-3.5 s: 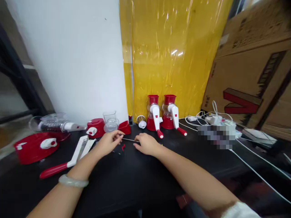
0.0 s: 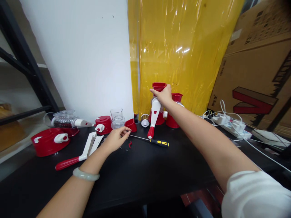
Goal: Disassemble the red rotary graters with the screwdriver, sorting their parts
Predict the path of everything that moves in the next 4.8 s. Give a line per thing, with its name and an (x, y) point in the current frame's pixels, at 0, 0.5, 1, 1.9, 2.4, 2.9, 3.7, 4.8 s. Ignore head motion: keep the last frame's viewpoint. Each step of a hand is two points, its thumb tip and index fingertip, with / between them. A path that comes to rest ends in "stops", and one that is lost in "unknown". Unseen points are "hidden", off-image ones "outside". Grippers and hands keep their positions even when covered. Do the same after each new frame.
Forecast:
black and yellow screwdriver: (151, 140) (151, 140) (151, 140) (173, 142) (182, 138) (178, 137) stops
red food pusher: (159, 88) (137, 92) (131, 96) (117, 95) (146, 107) (153, 109) (150, 101) (157, 115)
white crank with red grip: (154, 116) (132, 134) (116, 137) (104, 139) (128, 140) (132, 136) (130, 134) hidden
red grater base with white knob: (158, 118) (145, 131) (136, 133) (130, 134) (146, 141) (149, 141) (146, 138) hidden
clear plastic grater housing: (158, 100) (140, 111) (134, 112) (124, 110) (148, 120) (153, 120) (151, 119) hidden
perforated steel grater drum: hidden hidden (135, 113) (124, 110) (148, 121) (153, 121) (151, 119) hidden
left hand: (131, 132)/(130, 132) (142, 123)/(129, 107) (134, 119)/(123, 109) (120, 118)/(113, 110) (144, 128)/(138, 115) (150, 127)/(141, 119) (148, 121)/(147, 114) unknown
right hand: (150, 90)/(162, 86) (128, 93)/(146, 87) (137, 105)/(146, 93) (184, 147)/(185, 145) (189, 146)/(194, 146) (183, 139)/(187, 138) (151, 102)/(153, 104) (157, 116)/(159, 116)

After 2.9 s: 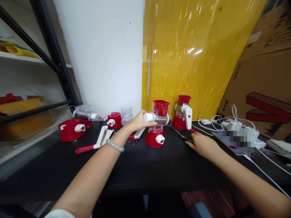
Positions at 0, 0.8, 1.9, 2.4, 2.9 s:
red food pusher: (161, 108) (159, 99) (164, 114) (165, 117) (154, 118)
white crank with red grip: (140, 132) (139, 124) hidden (139, 128) (91, 103)
red grater base with white knob: (155, 138) (153, 131) hidden hidden (116, 104)
clear plastic grater housing: (160, 119) (158, 116) hidden (165, 115) (96, 75)
perforated steel grater drum: (161, 120) (159, 117) hidden (161, 117) (102, 86)
left hand: (157, 125)/(149, 116) (156, 119)/(155, 112) unknown
right hand: (188, 140)/(193, 139) (159, 101)/(162, 103) (164, 116)/(165, 116) (162, 120)/(164, 118) (153, 122)/(151, 116)

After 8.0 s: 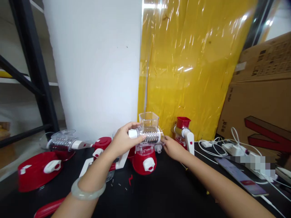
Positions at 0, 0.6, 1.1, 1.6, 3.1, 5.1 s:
white crank with red grip: (123, 159) (142, 170) (142, 173) (147, 160) (124, 154) (99, 190)
red grater base with white knob: (145, 162) (159, 178) (160, 184) (160, 182) (157, 183) (158, 187)
clear plastic grater housing: (150, 131) (166, 146) (166, 154) (169, 157) (169, 158) (162, 159)
perforated steel grater drum: (151, 136) (167, 153) (169, 158) (168, 159) (167, 161) (167, 145)
left hand: (145, 136)/(141, 126) (162, 153)/(158, 138) (160, 161)/(154, 148) (153, 158)/(150, 157) (126, 142)/(128, 142) (109, 157)/(111, 165)

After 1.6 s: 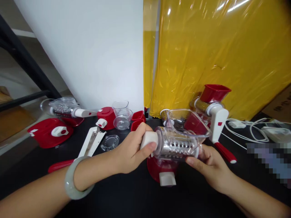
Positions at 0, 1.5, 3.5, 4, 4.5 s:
white crank with red grip: (146, 144) (110, 136) (83, 171) (77, 181) (70, 192)
clear plastic grater housing: (180, 139) (179, 141) (169, 140) stops
perforated steel grater drum: (179, 146) (176, 147) (178, 120) stops
left hand: (155, 145)/(152, 140) (110, 121)/(117, 119) (90, 137)/(100, 143) unknown
right hand: (183, 158)/(171, 146) (183, 159)/(174, 151) (170, 111)/(173, 109) unknown

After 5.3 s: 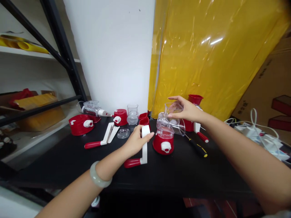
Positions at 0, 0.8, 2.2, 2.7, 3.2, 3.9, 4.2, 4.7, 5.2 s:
white crank with red grip: (145, 148) (151, 151) (148, 147) stops
red grater base with white knob: (164, 144) (164, 144) (169, 136) (168, 135) (120, 118) (114, 104) (118, 106) (119, 106) hidden
clear plastic grater housing: (170, 121) (179, 118) (179, 109) (184, 117) (190, 124) (173, 134) stops
left hand: (153, 133)/(148, 131) (162, 135)/(156, 136) (172, 149)/(164, 132) (173, 140)/(169, 119) (115, 115)/(108, 104) (111, 102)/(116, 95) (114, 104)/(120, 97) (116, 102)/(120, 95) unknown
right hand: (168, 117)/(169, 100) (177, 115)/(176, 101) (186, 113)/(179, 98) unknown

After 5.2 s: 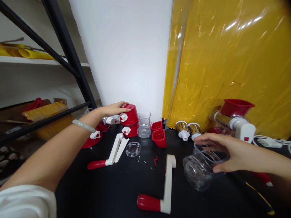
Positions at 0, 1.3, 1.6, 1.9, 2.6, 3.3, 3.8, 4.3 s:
black and yellow screwdriver: (246, 183) (246, 183) (246, 183) (246, 183) (237, 177) (231, 173) (229, 163) (225, 151)
white crank with red grip: (168, 185) (170, 167) (182, 147) (179, 146) (178, 148) stops
clear plastic grater housing: (205, 163) (205, 169) (210, 174) (210, 175) (212, 183) (160, 159) (155, 150) (144, 170)
right hand: (213, 169)/(194, 143) (216, 178)/(194, 144) (224, 185)/(199, 150) (225, 188)/(201, 152) (199, 142)/(186, 141) (230, 178)/(238, 181) unknown

